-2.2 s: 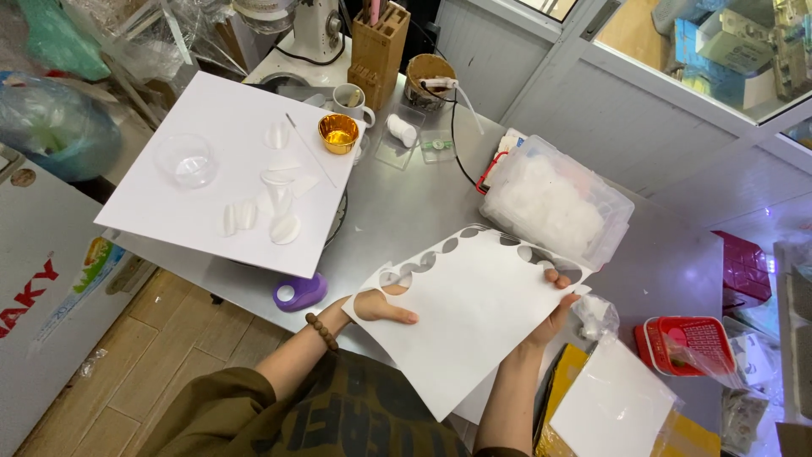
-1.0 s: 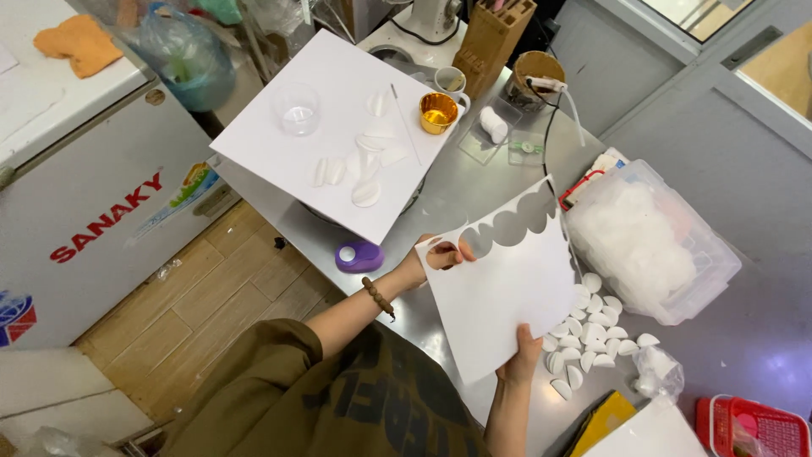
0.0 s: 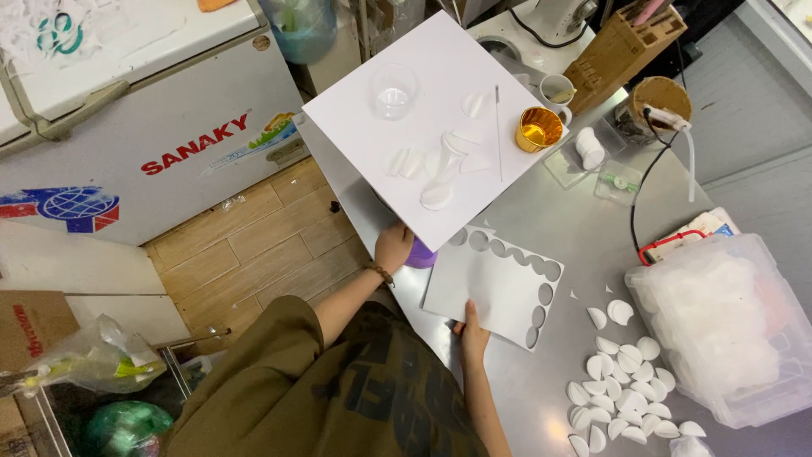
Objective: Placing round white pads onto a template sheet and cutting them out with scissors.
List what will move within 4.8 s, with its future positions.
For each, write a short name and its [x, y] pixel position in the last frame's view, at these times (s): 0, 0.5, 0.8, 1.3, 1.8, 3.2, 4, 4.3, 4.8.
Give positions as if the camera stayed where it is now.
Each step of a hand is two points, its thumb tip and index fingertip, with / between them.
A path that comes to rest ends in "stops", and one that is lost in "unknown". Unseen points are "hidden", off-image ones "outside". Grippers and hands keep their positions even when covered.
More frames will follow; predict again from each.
white paper sheet with round holes: [492, 287] [515, 289] [517, 289] [502, 287] [495, 279] [495, 269] [499, 269] [498, 263] [506, 263]
purple circle punch: [417, 254] [442, 256] [445, 256] [441, 260] [447, 256] [448, 249] [450, 251] [446, 251] [447, 269]
left hand: [411, 227]/[410, 232] [441, 233]/[437, 232] [441, 231]/[444, 235] [442, 228]/[439, 225] [443, 226]/[439, 233] [370, 151]/[366, 163] [455, 206]/[446, 212] [456, 219]/[448, 223] [446, 237]/[442, 232]
right hand: [470, 301]/[462, 313] [492, 303]/[485, 309] [495, 303]/[486, 311] [479, 300]/[470, 308] [469, 296]/[462, 308] [472, 294]/[464, 300] [475, 292]/[464, 300] [476, 289]/[465, 298] [484, 289]/[479, 294]

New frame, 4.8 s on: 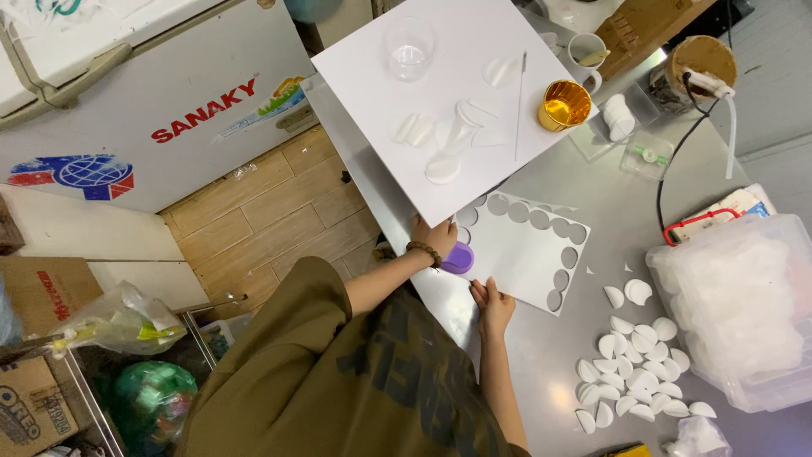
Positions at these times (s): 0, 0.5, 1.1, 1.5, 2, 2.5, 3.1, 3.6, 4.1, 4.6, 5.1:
white paper sheet with round holes: [518, 251] [518, 249] [513, 248] [533, 244] [528, 262] [527, 252] [537, 256] [540, 243] [525, 264] [524, 268] [523, 275]
purple circle punch: [454, 258] [452, 257] [449, 255] [450, 254] [467, 268] [469, 268] [473, 268] [474, 268] [465, 276] stops
left hand: [454, 224]/[450, 218] [451, 225]/[447, 223] [443, 224]/[444, 219] [450, 227]/[444, 225] [481, 283]/[465, 231] [482, 280]/[467, 231] [484, 283]/[481, 252] [489, 287]/[472, 250] [454, 254]/[464, 244] [458, 260]/[464, 254] [456, 259]/[462, 256]
right hand: [493, 278]/[488, 283] [491, 276]/[483, 284] [520, 282]/[516, 286] [545, 293]/[540, 296] [518, 317]/[530, 319] [515, 303]/[529, 305] [520, 304]/[531, 306] [523, 294]/[536, 295] [511, 317]/[519, 321] [508, 340]/[521, 336] [514, 341]/[511, 348]

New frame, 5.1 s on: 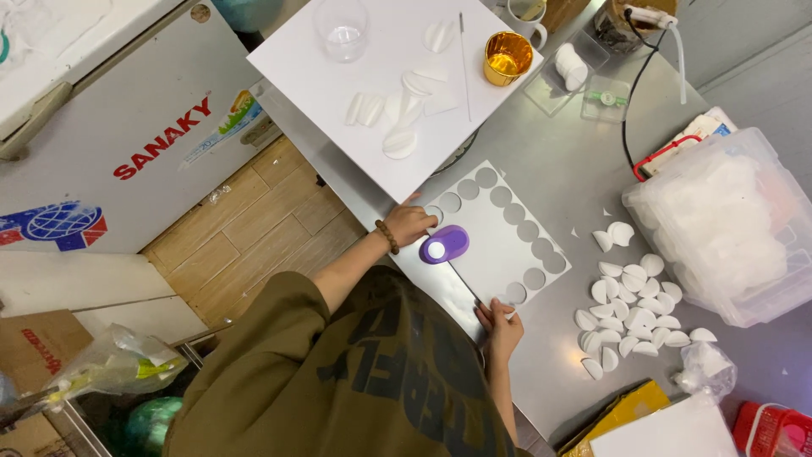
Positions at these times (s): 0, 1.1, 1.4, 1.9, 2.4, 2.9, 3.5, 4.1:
white paper sheet with round holes: [494, 235] [483, 247] [481, 246] [489, 243] [496, 251] [494, 235] [490, 241] [522, 225]
left hand: [427, 231]/[432, 227] [416, 275]/[427, 230] [413, 270]/[427, 230] [469, 251]/[468, 215] [462, 260]/[481, 238] [443, 217]/[431, 202] [438, 210]/[426, 197] [445, 222]/[448, 220]
right hand: [495, 300]/[494, 307] [484, 307]/[487, 308] [486, 305]/[489, 306] [489, 304]/[493, 305] [493, 304]/[494, 314] [471, 282]/[475, 291] [457, 284]/[456, 289] [493, 264]/[496, 268]

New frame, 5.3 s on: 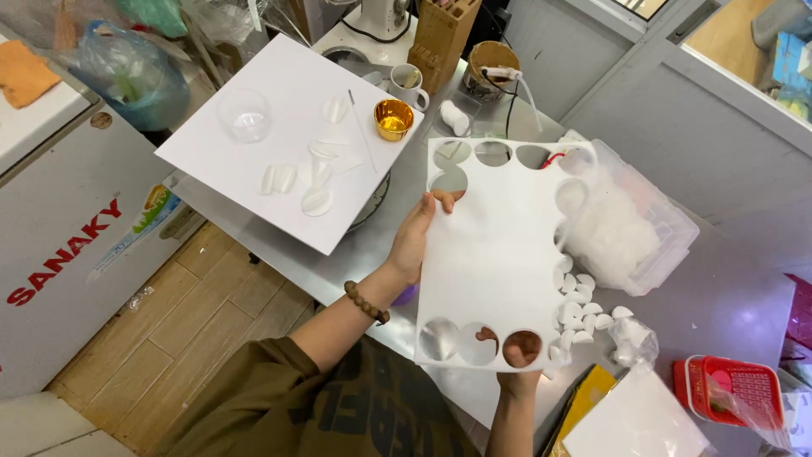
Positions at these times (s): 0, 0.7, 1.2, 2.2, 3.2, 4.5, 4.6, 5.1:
white paper sheet with round holes: [495, 254] [490, 279] [503, 266] [446, 274] [445, 261] [448, 260] stops
purple circle punch: [405, 293] [406, 283] [406, 279] [413, 266] [415, 262] [419, 269] [420, 266] [419, 262]
left hand: [423, 192]/[447, 212] [436, 233]/[471, 241] [423, 244]/[414, 230] [408, 227]/[396, 222] [399, 231]/[388, 215] [399, 239]/[397, 222] [401, 236]/[395, 220] [408, 230]/[398, 217]
right hand: [497, 343]/[508, 326] [490, 317]/[475, 312] [488, 294]/[476, 302] [433, 301]/[428, 316] [443, 293]/[437, 300] [442, 295]/[437, 301] [446, 293]/[445, 310] [445, 291]/[451, 300]

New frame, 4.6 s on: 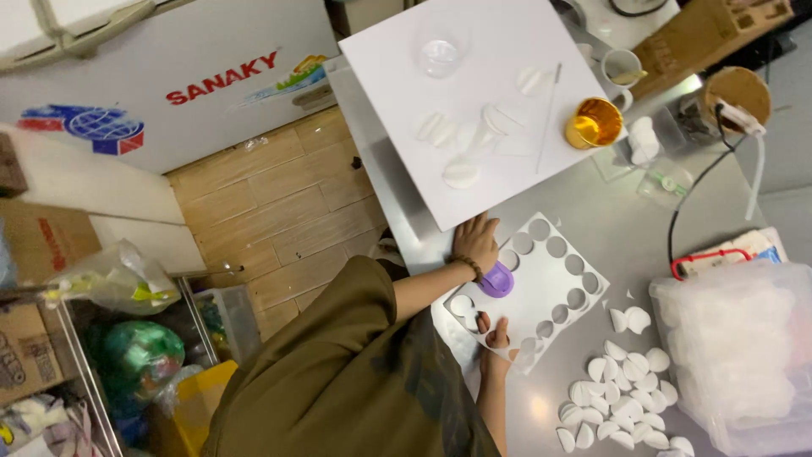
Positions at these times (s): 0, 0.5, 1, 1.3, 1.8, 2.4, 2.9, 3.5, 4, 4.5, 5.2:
white paper sheet with round holes: [529, 289] [525, 283] [530, 279] [539, 278] [545, 275] [553, 274] [551, 282] [540, 279] stops
purple circle punch: [495, 279] [496, 277] [492, 278] [492, 276] [491, 276] [494, 277] [486, 277] [450, 241] [457, 237] [422, 218] [410, 205]
left hand: [492, 240]/[495, 220] [503, 239]/[500, 219] [502, 241]/[501, 223] [499, 239]/[501, 225] [497, 239]/[501, 226] [490, 239]/[500, 229] [491, 241]/[495, 218] [455, 204]/[450, 201] [468, 229]/[461, 212] [423, 200]/[414, 188] [459, 231]/[471, 210]
right hand: [506, 319]/[496, 334] [506, 314]/[506, 326] [506, 308]/[503, 319] [509, 307]/[500, 310] [506, 301]/[494, 305] [508, 302]/[498, 302] [511, 305]/[501, 308] [517, 309]/[509, 315] [547, 379]/[545, 379] [530, 334]/[526, 335] [479, 307]/[478, 306]

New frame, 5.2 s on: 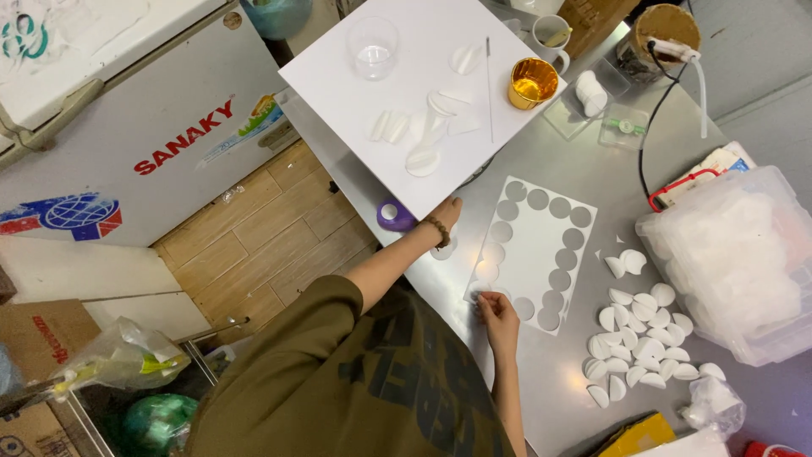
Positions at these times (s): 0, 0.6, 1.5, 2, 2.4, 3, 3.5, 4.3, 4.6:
purple circle punch: [396, 215] [396, 215] [396, 215] [401, 222] [384, 205] stops
round white paper disc: hidden hidden [474, 284] [481, 295] [481, 297] [470, 287] [469, 285] [493, 269] [511, 293]
round white paper disc: hidden hidden hidden [430, 247] [430, 247] [430, 247] [438, 245] [489, 272] [512, 300]
left hand: [444, 230]/[451, 206] [446, 231]/[450, 202] [444, 259]/[439, 236] [397, 200]/[392, 202] [383, 204]/[372, 186] [431, 249]/[443, 235] [430, 250]/[441, 232] [495, 284]/[495, 259] [496, 310]/[525, 278]
right hand: [481, 297]/[480, 297] [480, 298]/[480, 295] [483, 287]/[479, 287] [489, 298]/[484, 299] [490, 301]/[485, 301] [477, 292]/[482, 285] [480, 293]/[487, 283] [506, 282]/[503, 277] [526, 303]/[524, 298]

